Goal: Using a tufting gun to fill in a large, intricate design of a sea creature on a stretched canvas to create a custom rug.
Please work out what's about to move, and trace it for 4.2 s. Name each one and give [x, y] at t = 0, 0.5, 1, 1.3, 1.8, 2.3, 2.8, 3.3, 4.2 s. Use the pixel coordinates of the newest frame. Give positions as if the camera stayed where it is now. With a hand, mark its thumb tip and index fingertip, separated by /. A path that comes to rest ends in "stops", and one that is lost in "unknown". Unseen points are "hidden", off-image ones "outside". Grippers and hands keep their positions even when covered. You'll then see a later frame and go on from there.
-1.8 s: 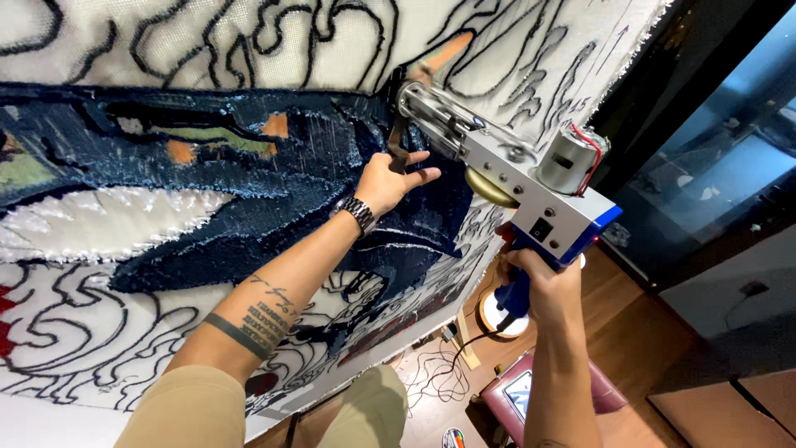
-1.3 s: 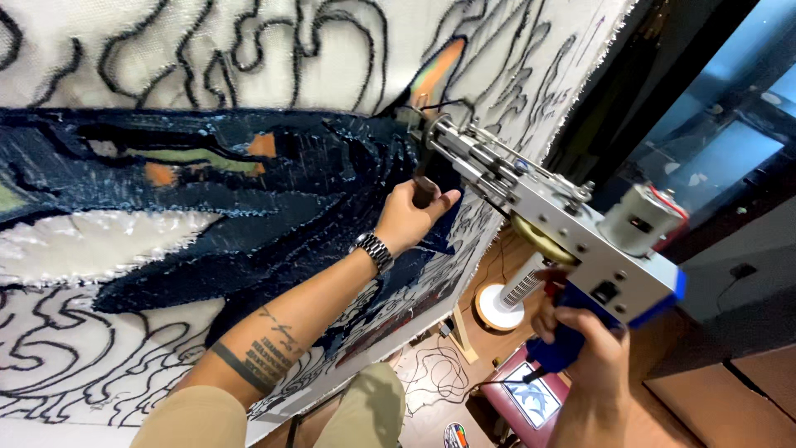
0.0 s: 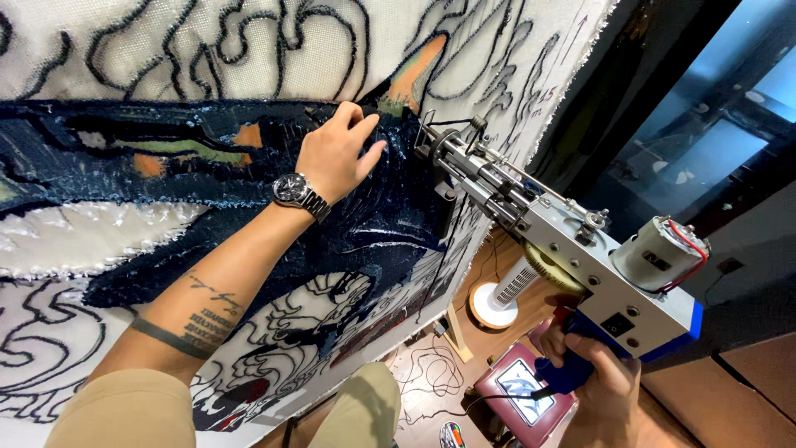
silver and blue tufting gun: [575, 255] [556, 244] [548, 243] [549, 247] [557, 249] [539, 215] [539, 211] [536, 204] [486, 204]
left hand: [383, 147]/[373, 124] [443, 225]/[452, 200] [442, 234]/[436, 235] [440, 244]/[430, 242] [447, 247]/[439, 247] [445, 209]/[438, 203] [443, 203]/[438, 198] [442, 201]/[435, 197] [411, 170]/[404, 177]
right hand: [574, 335]/[546, 301] [561, 331]/[533, 296] [552, 333]/[527, 304] [554, 339]/[529, 306] [563, 341]/[558, 302] [529, 291]/[539, 273] [534, 282]/[541, 262] [530, 275]/[534, 252] [501, 270]/[510, 231]

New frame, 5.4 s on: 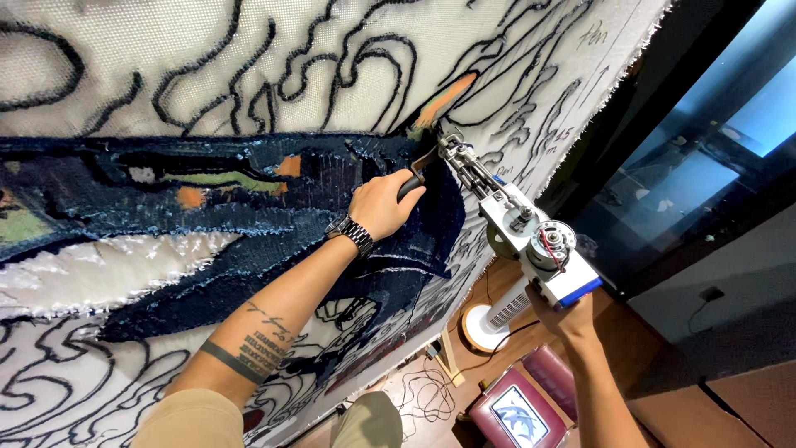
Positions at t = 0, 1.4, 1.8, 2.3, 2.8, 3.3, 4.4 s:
silver and blue tufting gun: [516, 224] [553, 211] [560, 200] [582, 186] [587, 164] [604, 205] [630, 271]
left hand: [419, 187]/[406, 197] [434, 183]/[418, 198] [436, 174]/[420, 191] [450, 162]/[433, 175] [458, 145]/[440, 158] [472, 171]/[466, 180] [484, 98]/[481, 106]
right hand: [511, 279]/[540, 260] [535, 283]/[534, 284] [540, 279]/[527, 251] [555, 267]/[543, 240] [565, 249]/[552, 221] [584, 292]/[569, 277] [611, 350]/[624, 353]

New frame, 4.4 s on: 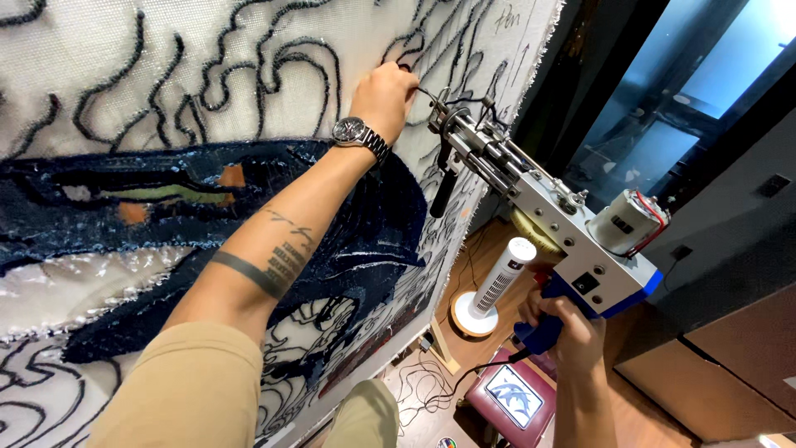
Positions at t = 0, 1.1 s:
silver and blue tufting gun: [553, 230] [592, 312]
left hand: [412, 89]/[411, 96] [368, 210]/[368, 223]
right hand: [545, 303]/[557, 304] [590, 405]/[581, 356]

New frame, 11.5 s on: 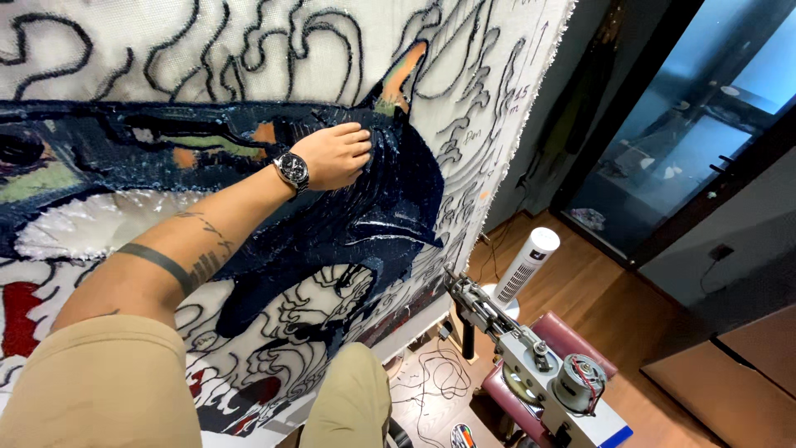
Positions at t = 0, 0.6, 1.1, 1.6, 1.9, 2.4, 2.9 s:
silver and blue tufting gun: hidden hidden hidden [463, 353] [453, 343] [469, 374] [519, 442]
left hand: [364, 171]/[373, 150] [350, 196]/[367, 168] [232, 251]/[229, 209] [244, 267]/[229, 238] [272, 285]/[255, 264] [382, 406]/[379, 384] outside/[410, 431]

